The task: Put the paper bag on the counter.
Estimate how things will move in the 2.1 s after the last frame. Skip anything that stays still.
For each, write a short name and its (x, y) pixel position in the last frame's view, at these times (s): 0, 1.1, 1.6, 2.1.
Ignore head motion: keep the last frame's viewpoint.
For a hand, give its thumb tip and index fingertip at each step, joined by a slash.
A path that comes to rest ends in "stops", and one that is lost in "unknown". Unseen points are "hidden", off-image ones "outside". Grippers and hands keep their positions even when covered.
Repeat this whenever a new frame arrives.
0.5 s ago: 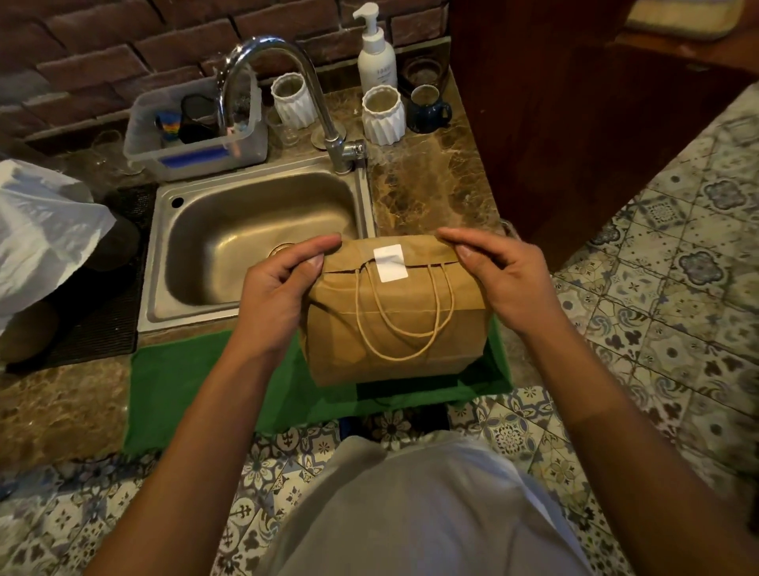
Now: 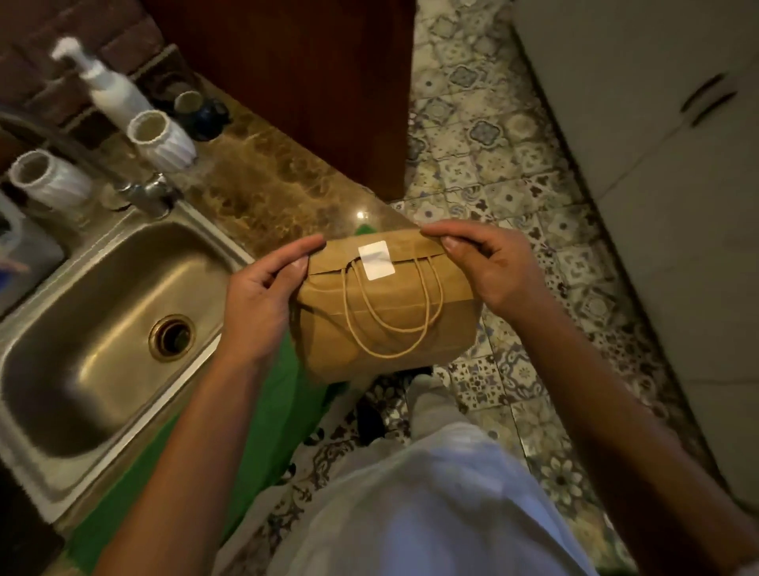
brown paper bag with white label: (387, 304) outside outside outside
left hand: (301, 260)/(317, 234) outside outside outside
right hand: (449, 241)/(429, 223) outside outside unknown

